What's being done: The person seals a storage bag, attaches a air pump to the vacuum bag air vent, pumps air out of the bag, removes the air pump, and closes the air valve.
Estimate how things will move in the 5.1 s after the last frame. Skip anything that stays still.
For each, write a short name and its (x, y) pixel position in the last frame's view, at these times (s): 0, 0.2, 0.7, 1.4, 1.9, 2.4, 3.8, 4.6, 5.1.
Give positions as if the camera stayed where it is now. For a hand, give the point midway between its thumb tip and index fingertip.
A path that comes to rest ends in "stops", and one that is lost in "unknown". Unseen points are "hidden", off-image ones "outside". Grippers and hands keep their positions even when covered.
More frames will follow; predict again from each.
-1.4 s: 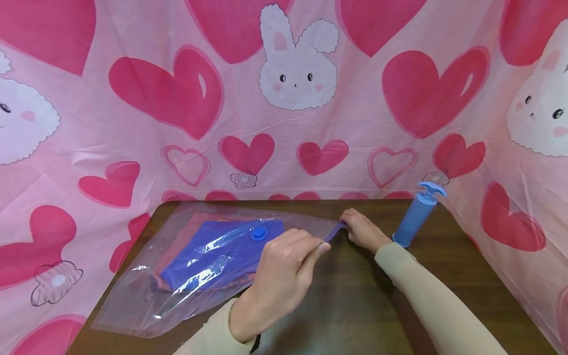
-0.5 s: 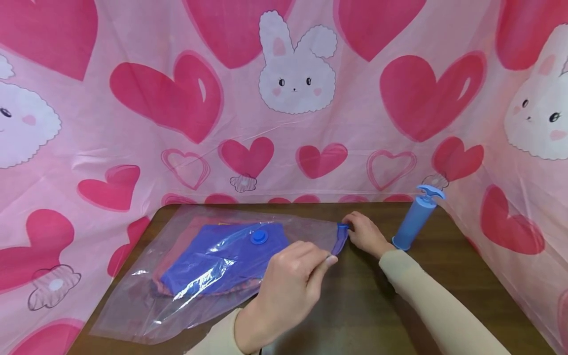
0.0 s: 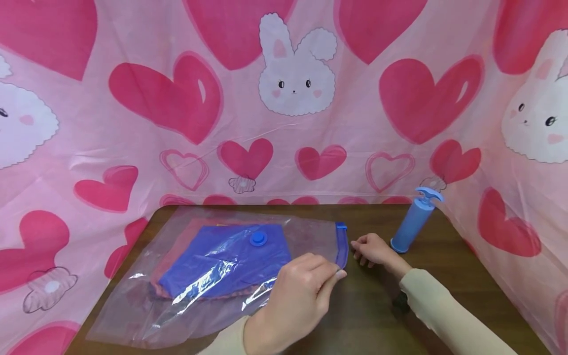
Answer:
clear vacuum storage bag with clothes: (224, 264) (226, 265) (231, 266) (231, 268) (233, 270) (235, 270) (241, 271) (251, 270) (253, 271)
left hand: (346, 280) (352, 287) (367, 309) (371, 347) (360, 352) (299, 299) (156, 258) (158, 256) unknown
right hand: (353, 251) (352, 262) (350, 268) (350, 270) (350, 267) (352, 267) (354, 268) (360, 266) (362, 267)

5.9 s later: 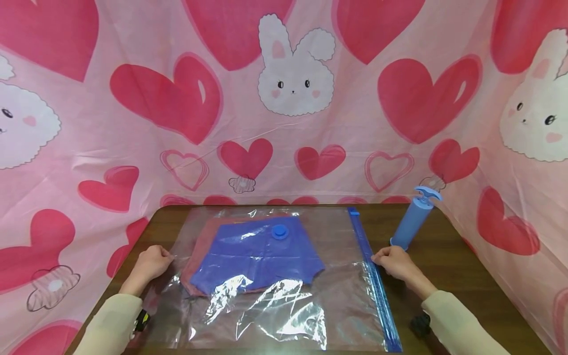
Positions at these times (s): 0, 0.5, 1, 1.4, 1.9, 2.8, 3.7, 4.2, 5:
right hand: (377, 264) (384, 262) (385, 261) (370, 244) (318, 225) (282, 229) stops

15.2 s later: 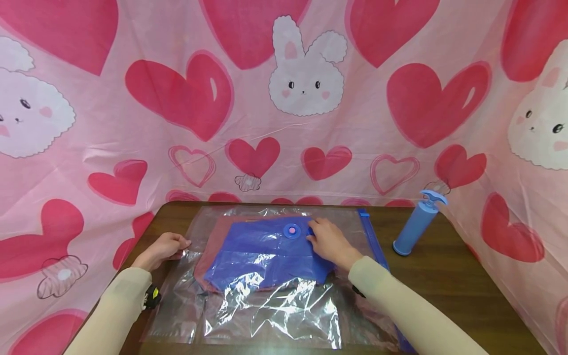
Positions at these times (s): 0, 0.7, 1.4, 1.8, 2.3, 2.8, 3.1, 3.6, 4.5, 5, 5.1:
round blue valve cap: (312, 230) (325, 237) (342, 238) (358, 246) (390, 259) (409, 278) (413, 283) (417, 287) stops
right hand: (308, 233) (322, 238) (340, 240) (356, 247) (387, 263) (408, 280) (412, 286) (415, 289) (425, 231) (420, 223) (420, 223)

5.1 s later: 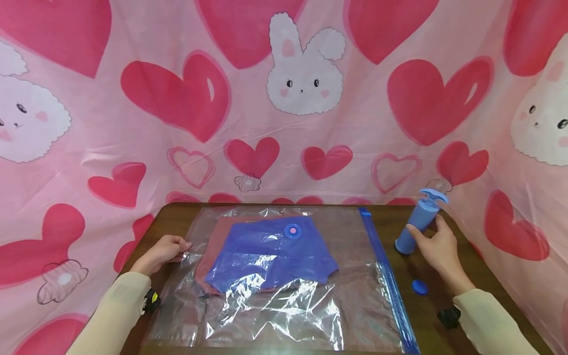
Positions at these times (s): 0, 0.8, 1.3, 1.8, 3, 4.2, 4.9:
blue hand air pump: (419, 222) (417, 219) (410, 214) (396, 211) (363, 208) (335, 207) (319, 205)
left hand: (186, 251) (186, 251) (186, 251) (186, 251) (185, 249) (185, 242) (213, 218)
right hand: (422, 221) (420, 216) (412, 212) (397, 209) (362, 206) (333, 206) (316, 203)

